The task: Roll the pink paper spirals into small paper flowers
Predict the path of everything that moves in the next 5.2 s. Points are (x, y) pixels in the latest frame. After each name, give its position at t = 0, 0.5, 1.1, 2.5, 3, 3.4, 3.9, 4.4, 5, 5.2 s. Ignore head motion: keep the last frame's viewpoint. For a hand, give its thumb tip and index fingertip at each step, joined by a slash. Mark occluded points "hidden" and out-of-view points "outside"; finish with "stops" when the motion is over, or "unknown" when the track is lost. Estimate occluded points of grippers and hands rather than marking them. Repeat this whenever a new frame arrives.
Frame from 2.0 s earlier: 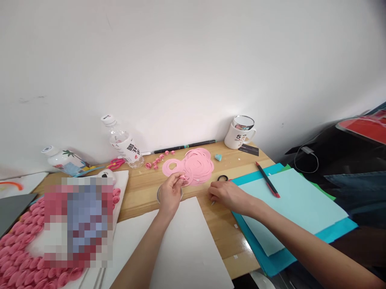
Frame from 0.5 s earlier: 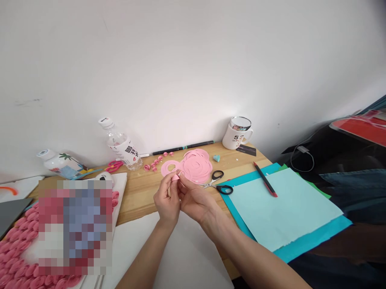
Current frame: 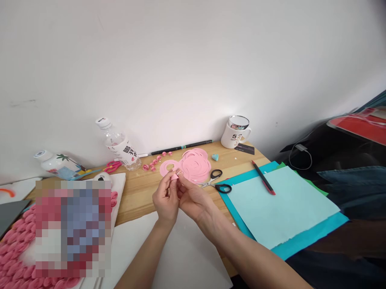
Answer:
small rolled pink paper flower: (175, 177) (177, 177) (183, 177) (186, 182) (185, 183) (185, 183) (186, 183) (186, 183) (185, 183) (182, 179)
left hand: (174, 180)/(174, 173) (176, 181)/(178, 174) (184, 179)/(184, 174) (185, 183)/(191, 182) (185, 182)/(191, 183) (185, 183)/(191, 183) (185, 183)/(191, 183) (185, 183)/(191, 183) (187, 183)/(190, 183) (182, 180)/(184, 177)
right hand: (178, 172)/(181, 172) (179, 171)/(181, 173) (188, 177)/(193, 177) (189, 182)/(188, 186) (189, 183)/(188, 187) (189, 183)/(189, 187) (189, 183)/(189, 188) (189, 183)/(189, 187) (190, 182)/(190, 186) (193, 175)/(193, 179)

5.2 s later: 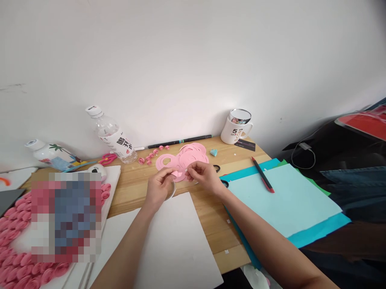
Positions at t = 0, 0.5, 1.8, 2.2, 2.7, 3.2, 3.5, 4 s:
left hand: (176, 174)/(178, 171) (174, 173)/(173, 168) (181, 177)/(182, 178) (181, 177)/(182, 179) (183, 179)/(184, 181) (186, 177)/(187, 179) (184, 176)/(185, 177) (185, 177)/(186, 175)
right hand: (187, 170)/(188, 174) (184, 180)/(185, 180) (187, 180)/(183, 184) (187, 177)/(183, 179) (186, 177)/(182, 179) (183, 177)/(182, 179) (182, 179)/(178, 175) (184, 176)/(180, 174)

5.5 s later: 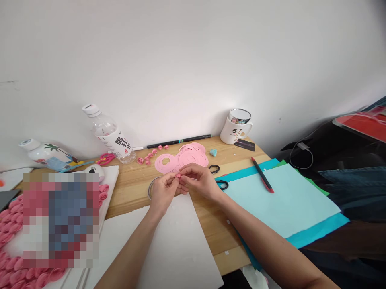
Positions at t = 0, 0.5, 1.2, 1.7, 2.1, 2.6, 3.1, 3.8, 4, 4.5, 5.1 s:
small rolled pink paper flower: (179, 177) (181, 176) (179, 173) (179, 174) (181, 172) (180, 173) (182, 172) (180, 171) (181, 172) (180, 174) (171, 147)
left hand: (184, 176)/(186, 179) (184, 179)/(184, 177) (182, 174)/(182, 172) (182, 176)/(179, 173) (183, 176)/(182, 172) (181, 175)/(181, 173) (185, 179)/(182, 172) (180, 175)/(178, 169) (182, 176)/(181, 172) (180, 175)/(178, 172) (157, 165)/(160, 168)
right hand: (181, 179)/(180, 176) (185, 177)/(182, 176) (184, 177)/(179, 175) (182, 179)/(179, 179) (185, 175)/(180, 176) (184, 175)/(181, 175) (184, 175)/(185, 178) (183, 177)/(182, 171) (182, 176)/(180, 174) (180, 181)/(177, 170) (172, 149)/(172, 147)

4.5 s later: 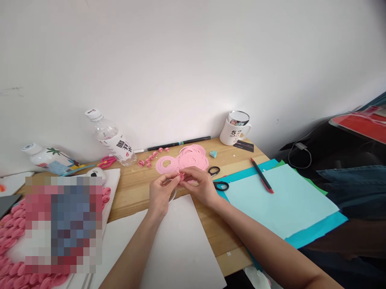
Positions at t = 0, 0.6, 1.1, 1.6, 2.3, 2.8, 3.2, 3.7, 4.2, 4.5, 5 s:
small rolled pink paper flower: (182, 176) (172, 149) stops
pink paper spiral: (166, 164) (166, 164) (166, 164) (166, 164) (166, 165) (174, 153) (178, 176) (183, 191) (182, 191) (182, 193) (182, 196)
left hand: (182, 177)/(179, 174) (159, 168)/(162, 170) (157, 170)/(159, 170) (160, 176)/(161, 172) (159, 176)/(160, 171) (151, 167)/(161, 170) (172, 173)/(169, 168) (181, 179)/(180, 177) (181, 178)/(178, 178) (183, 179)/(179, 180) (184, 179)/(179, 183)
right hand: (182, 183)/(179, 172) (173, 151)/(173, 149) (174, 150)/(173, 148) (182, 176)/(181, 165) (169, 168)/(170, 166) (175, 157)/(177, 152) (182, 179)/(184, 167) (183, 179)/(181, 181) (187, 177)/(184, 177) (187, 178)/(183, 181) (186, 182)/(183, 180)

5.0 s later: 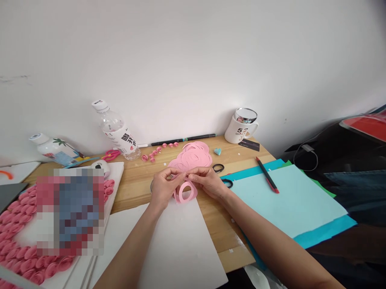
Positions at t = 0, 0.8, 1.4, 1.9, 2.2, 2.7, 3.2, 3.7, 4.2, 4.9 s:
right hand: (190, 177)/(187, 175) (191, 173)/(186, 174) (192, 173)/(190, 169) stops

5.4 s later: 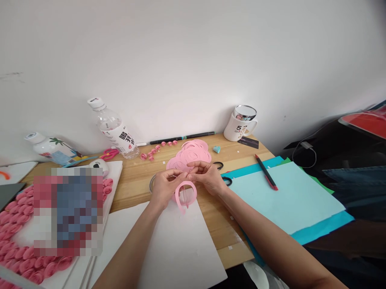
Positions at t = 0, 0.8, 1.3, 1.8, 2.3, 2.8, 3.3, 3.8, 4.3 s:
pink paper spiral: (186, 195) (189, 203) (185, 215) (185, 195) (189, 184) (188, 184) (189, 188) (190, 192) (195, 221)
left hand: (189, 174)/(188, 177) (194, 178)/(188, 192) (198, 189)/(187, 200) (187, 171)/(186, 182) (187, 172)/(187, 178) (185, 171)/(186, 176) (189, 174)/(189, 182) (192, 177)/(188, 189) (197, 190)/(193, 206)
right hand: (189, 178)/(188, 167) (186, 191)/(183, 174) (183, 207)/(179, 170) (186, 178)/(185, 174) (193, 169)/(191, 169) (191, 171)/(193, 164) (189, 176)/(194, 170) (189, 183)/(191, 169) (185, 209)/(180, 174)

